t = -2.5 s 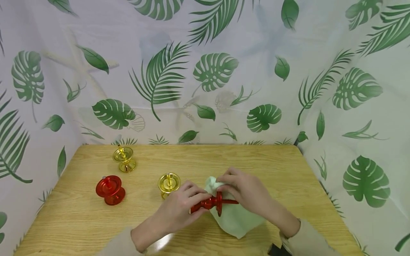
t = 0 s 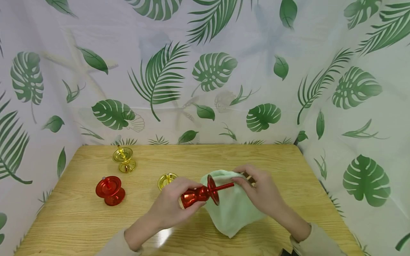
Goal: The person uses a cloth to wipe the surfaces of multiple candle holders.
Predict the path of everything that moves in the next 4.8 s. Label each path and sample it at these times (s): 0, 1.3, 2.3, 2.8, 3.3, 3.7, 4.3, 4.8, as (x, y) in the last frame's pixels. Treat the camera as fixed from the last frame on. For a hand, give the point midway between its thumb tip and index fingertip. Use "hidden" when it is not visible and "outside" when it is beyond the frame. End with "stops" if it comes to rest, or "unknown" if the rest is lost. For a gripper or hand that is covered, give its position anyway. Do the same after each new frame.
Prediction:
red metal candle holder: (202, 193) (207, 182) (207, 183) (205, 181) (208, 183) (209, 182) (208, 184) (205, 182)
light green cloth: (232, 204) (225, 203) (225, 205) (223, 200) (223, 209) (224, 208) (224, 208) (224, 201)
left hand: (210, 190) (212, 172) (214, 174) (213, 172) (214, 175) (212, 173) stops
right hand: (236, 174) (232, 171) (226, 175) (226, 181) (225, 178) (227, 176) (226, 177) (228, 185)

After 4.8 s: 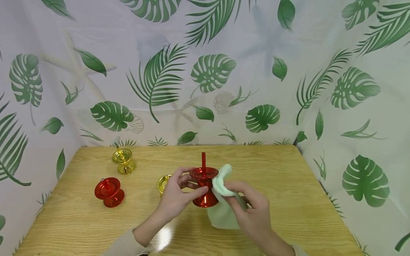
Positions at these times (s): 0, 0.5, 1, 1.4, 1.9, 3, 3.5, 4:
red metal candle holder: (204, 183) (207, 185) (209, 185) (208, 187) (207, 185) (193, 178) (166, 156) (157, 153)
light green cloth: (223, 202) (224, 207) (224, 209) (224, 210) (223, 198) (233, 206) (243, 204) (243, 204)
left hand: (209, 174) (211, 175) (211, 175) (213, 176) (212, 174) (198, 169) (173, 150) (166, 147)
right hand: (227, 186) (226, 182) (226, 179) (226, 180) (226, 190) (239, 178) (250, 176) (252, 177)

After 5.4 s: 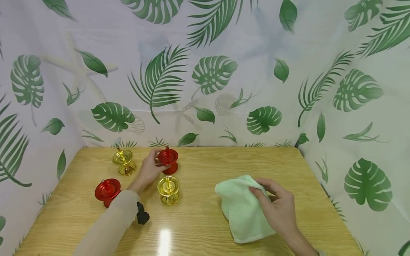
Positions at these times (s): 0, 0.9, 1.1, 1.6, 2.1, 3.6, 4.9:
red metal candle holder: (109, 192) (109, 192) (109, 192) (109, 192) (109, 192) (109, 194) (160, 181)
light green cloth: (244, 208) (244, 208) (244, 208) (244, 208) (244, 208) (242, 208) (234, 200)
left hand: (176, 155) (167, 161) (165, 163) (139, 166) (108, 172) (121, 185) (170, 171)
right hand: (253, 180) (253, 180) (253, 180) (253, 180) (253, 180) (251, 180) (245, 173)

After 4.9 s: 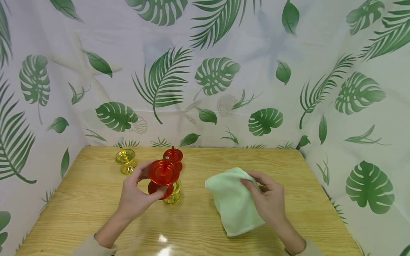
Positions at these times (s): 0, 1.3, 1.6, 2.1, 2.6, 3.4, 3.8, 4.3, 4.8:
red metal candle holder: (163, 179) (198, 191) (198, 191) (198, 191) (198, 195) (201, 198) stops
light green cloth: (235, 201) (223, 201) (220, 205) (216, 218) (217, 212) (224, 212) (217, 211) (217, 219) (220, 217)
left hand: (172, 170) (208, 183) (208, 182) (207, 182) (208, 185) stops
right hand: (246, 173) (222, 186) (219, 188) (214, 191) (220, 193) (230, 186) (221, 193) (215, 193) (226, 191)

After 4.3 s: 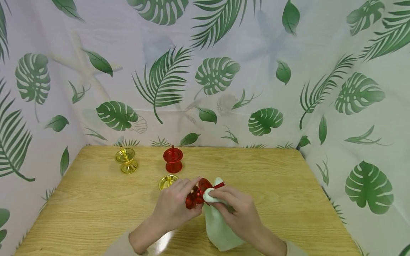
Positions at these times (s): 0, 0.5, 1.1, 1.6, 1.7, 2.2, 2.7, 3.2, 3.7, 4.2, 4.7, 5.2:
red metal candle holder: (199, 196) (200, 198) (202, 199) (200, 199) (202, 201) (205, 206) (204, 209) (204, 209) (202, 208) (203, 208) stops
light green cloth: (217, 218) (220, 217) (222, 215) (230, 216) (232, 217) (232, 224) (225, 196) (228, 227) (228, 221) (228, 226) (229, 230) (224, 219)
left hand: (208, 187) (209, 188) (211, 189) (210, 189) (211, 190) (215, 195) (214, 199) (215, 199) (212, 198) (213, 199) (213, 196) (214, 200)
right hand: (215, 193) (225, 190) (229, 189) (232, 184) (231, 184) (223, 193) (219, 203) (219, 203) (227, 204) (224, 203) (219, 196) (219, 206)

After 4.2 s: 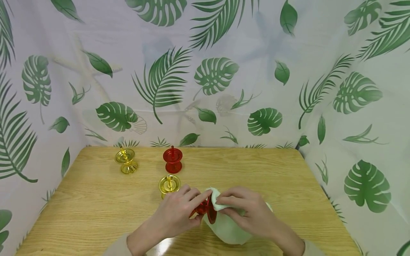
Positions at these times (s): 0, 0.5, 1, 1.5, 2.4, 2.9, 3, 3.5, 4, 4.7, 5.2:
red metal candle holder: (202, 208) (204, 207) (203, 210) (201, 208) (204, 213) (199, 204) (199, 202) (204, 197) stops
light green cloth: (227, 225) (228, 229) (223, 218) (225, 222) (228, 228) (229, 214) (229, 212) (227, 215) (227, 218) (230, 214) (230, 220)
left hand: (213, 198) (212, 196) (213, 199) (212, 199) (214, 203) (209, 195) (209, 192) (211, 183) stops
right hand: (223, 202) (218, 195) (218, 205) (228, 206) (224, 201) (233, 185) (233, 184) (231, 187) (232, 187) (233, 184) (226, 186)

